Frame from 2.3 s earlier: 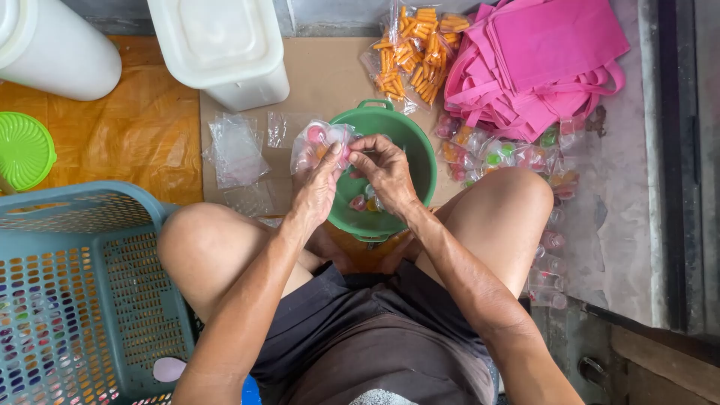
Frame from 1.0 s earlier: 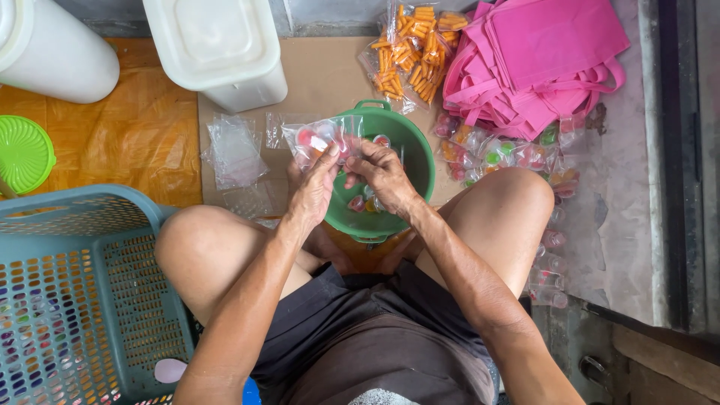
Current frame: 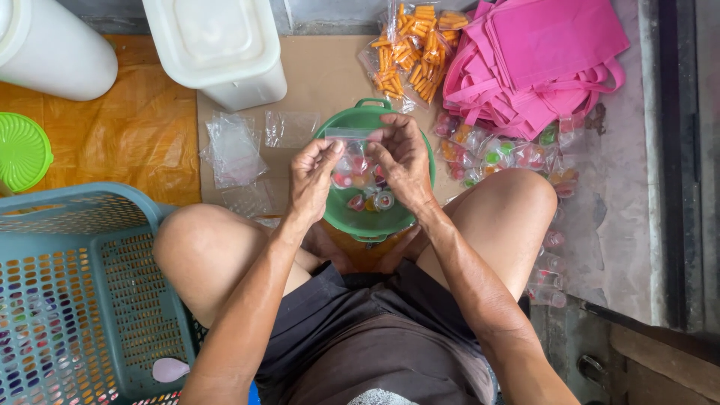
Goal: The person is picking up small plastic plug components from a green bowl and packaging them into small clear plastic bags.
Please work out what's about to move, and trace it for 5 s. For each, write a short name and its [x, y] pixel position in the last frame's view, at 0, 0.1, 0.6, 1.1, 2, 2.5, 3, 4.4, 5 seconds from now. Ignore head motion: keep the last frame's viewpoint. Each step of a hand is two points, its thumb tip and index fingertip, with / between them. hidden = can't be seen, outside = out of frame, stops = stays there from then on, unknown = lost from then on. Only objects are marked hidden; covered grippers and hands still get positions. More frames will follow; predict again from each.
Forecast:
clear zip bag of pink and white cups: [352, 159] [353, 158] [357, 160] [358, 161] [362, 165] [358, 167] [367, 163] [544, 144] hidden
left hand: [341, 140]/[346, 143] [337, 137]/[342, 139] [342, 142]/[346, 145] [342, 144]/[346, 148] [354, 150]/[357, 152] [354, 158]/[339, 139] [350, 159]/[334, 138] [337, 138]/[327, 134] [207, 115]/[208, 107]
right hand: [370, 146]/[381, 117] [377, 139]/[386, 120] [377, 139]/[385, 128] [371, 142]/[385, 126] [364, 150]/[381, 130] [362, 156]/[377, 137] [382, 150]/[401, 140] [572, 141]/[571, 136] [482, 132]/[498, 121]

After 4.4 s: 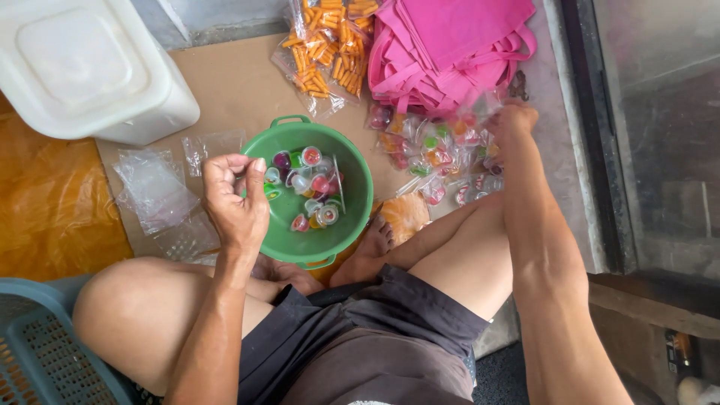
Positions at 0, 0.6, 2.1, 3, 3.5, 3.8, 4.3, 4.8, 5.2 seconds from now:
small clear zip bag: hidden hidden [165, 181] [234, 177] [218, 182] [220, 179] [239, 175] [237, 171] [208, 165]
small pink plastic cup: [299, 224] [299, 224] [299, 224] [299, 224] [289, 216] [284, 211] [272, 171] [252, 167] [218, 160]
left hand: [255, 162]/[242, 160] [97, 165]/[97, 154] [126, 165]/[134, 168] [251, 179]/[245, 171] [234, 169]/[235, 173] [224, 167]/[232, 169] [259, 171]/[259, 170] [272, 175]/[255, 156] [240, 168]/[232, 158]
right hand: [511, 103]/[510, 98] [415, 117]/[431, 102] [260, 177]/[255, 174] [305, 168]/[301, 159] [290, 206]/[301, 198] [288, 199]/[289, 203] [286, 159]/[286, 166] [273, 174]/[277, 166] [272, 172]/[268, 166]

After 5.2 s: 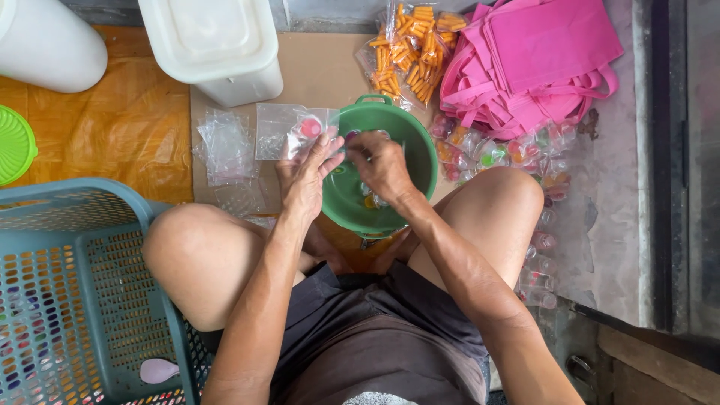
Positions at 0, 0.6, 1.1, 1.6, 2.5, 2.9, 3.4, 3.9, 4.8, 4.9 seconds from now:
small clear zip bag: [297, 132] [298, 134] [314, 139] [313, 137] [307, 149] [304, 148] [312, 148] [303, 147] [312, 147] [313, 149]
small pink plastic cup: [311, 127] [307, 132] [320, 138] [304, 130] [286, 142] [281, 141] [289, 143] [279, 138] [291, 140] [289, 142]
small green plastic cup: hidden hidden [339, 139] [323, 136] [304, 148] [299, 149] [303, 152] [297, 151] [306, 153] [305, 155]
small white plastic cup: hidden hidden hidden hidden hidden [351, 150] [337, 146] [316, 141] [324, 142] [325, 142]
left hand: [326, 139]/[317, 131] [318, 138]/[316, 133] [332, 147]/[329, 141] [334, 146]/[328, 137] [322, 143]/[316, 141] [324, 143]/[306, 136] [326, 145]/[310, 141] [333, 146]/[307, 136] [335, 147]/[310, 137] [331, 149]/[311, 142]
right hand: [348, 151]/[346, 145] [349, 169]/[351, 150] [349, 149]/[352, 140] [344, 156]/[342, 142] [344, 183]/[342, 179] [350, 160]/[357, 153] [339, 162]/[345, 163] [366, 138]/[366, 126] [345, 161]/[362, 144] [342, 160]/[352, 147]

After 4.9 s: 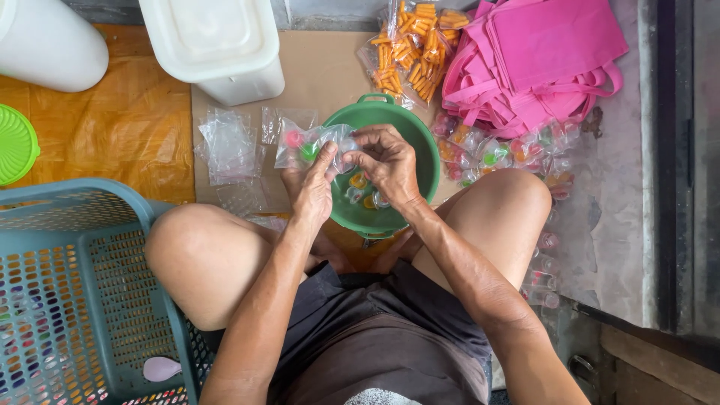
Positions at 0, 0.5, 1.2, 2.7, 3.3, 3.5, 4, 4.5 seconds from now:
small clear zip bag: [316, 145] [313, 145] [314, 145] [325, 144] [355, 157] [356, 157] [358, 161] [360, 164]
small pink plastic cup: [292, 138] [290, 136] [290, 137] [303, 135] [342, 179] [341, 178] [346, 183] hidden
small green plastic cup: [308, 151] [303, 151] [307, 151] [314, 149] [358, 178] [358, 178] [363, 182] [366, 185]
left hand: [334, 145]/[314, 137] [323, 140]/[313, 138] [340, 148]/[318, 137] [330, 147]/[322, 137] [353, 149]/[351, 139] [343, 142]/[346, 144] [350, 147]/[350, 146] [354, 151]/[354, 150]
right hand: [346, 157]/[356, 144] [349, 152]/[353, 138] [335, 168]/[346, 147] [348, 157]/[351, 147] [364, 148]/[368, 144] [375, 142]/[385, 127] [372, 142]/[381, 129] [365, 151]/[380, 132]

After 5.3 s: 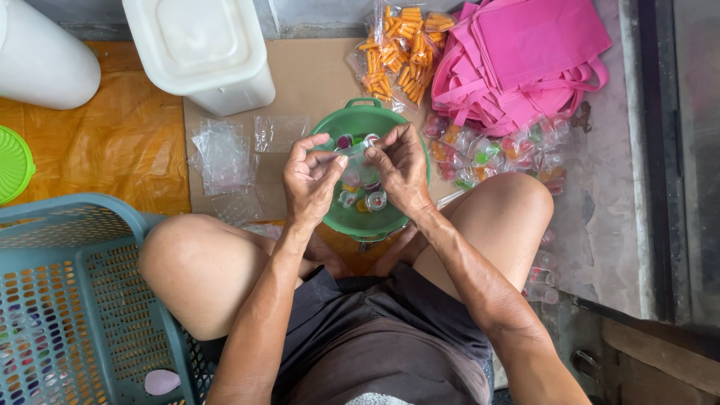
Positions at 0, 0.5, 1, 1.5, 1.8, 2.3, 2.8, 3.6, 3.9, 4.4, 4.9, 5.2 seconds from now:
small clear zip bag: [357, 168] [362, 165] [370, 173] [399, 185] [415, 184] [475, 158] [481, 162] hidden hidden hidden hidden hidden
small clear zip bag: hidden hidden hidden hidden hidden hidden hidden hidden hidden hidden [303, 124] [349, 150]
left hand: [343, 161]/[326, 138] [343, 161]/[328, 141] [355, 169]/[347, 157] [400, 185]/[390, 169] [413, 187]/[398, 177] [399, 162]/[391, 152] [346, 138]/[335, 130] [228, 137]/[228, 139] [254, 174]/[240, 177] [241, 162]/[220, 162] [277, 124]/[286, 124] [341, 162]/[325, 153]
right hand: [370, 148]/[385, 142] [382, 151]/[400, 146] [381, 173]/[401, 145] [410, 180]/[413, 178] [443, 174]/[433, 181] [491, 152]/[490, 154] [470, 173]/[477, 166] [414, 135]/[420, 127] [416, 131]/[419, 123] [402, 122]/[406, 113] [379, 140]/[374, 133] [364, 155]/[364, 154]

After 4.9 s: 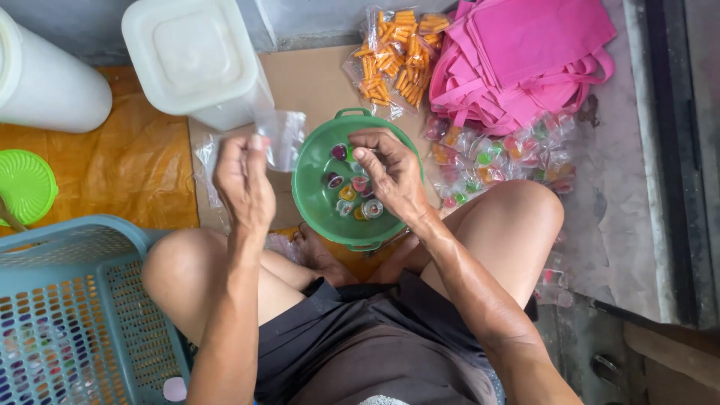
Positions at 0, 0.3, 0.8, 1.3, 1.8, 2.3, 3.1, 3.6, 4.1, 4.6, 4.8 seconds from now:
small clear zip bag: [281, 139] [329, 163] [305, 176] [287, 155] [285, 153] [299, 166] [272, 158] [280, 155] [289, 160] [288, 165] [288, 158]
small purple plastic cup: [333, 180] hidden hidden hidden [334, 158] [319, 165] [279, 163] [285, 159] [295, 169] [288, 176] [291, 170]
small purple plastic cup: [339, 152] [339, 152] [339, 152] [339, 152] hidden hidden hidden [320, 152] [306, 157] [292, 160] [298, 152]
left hand: [254, 141]/[265, 140] [319, 176]/[306, 166] [329, 185]/[320, 175] [297, 159]/[297, 164] [303, 158]/[302, 163] [339, 179]/[322, 154] [293, 152]/[288, 151] [306, 152]/[294, 144] [318, 165]/[305, 159] [310, 163]/[317, 158] [313, 162]/[307, 144]
right hand: [357, 152]/[352, 145] [345, 167]/[345, 165] [349, 167]/[355, 166] [333, 186]/[334, 181] [331, 170]/[341, 152] [332, 177]/[332, 162] [334, 164]/[331, 162] [321, 167]/[329, 145] [324, 172]/[323, 162] [326, 171]/[317, 161] [330, 167]/[327, 164]

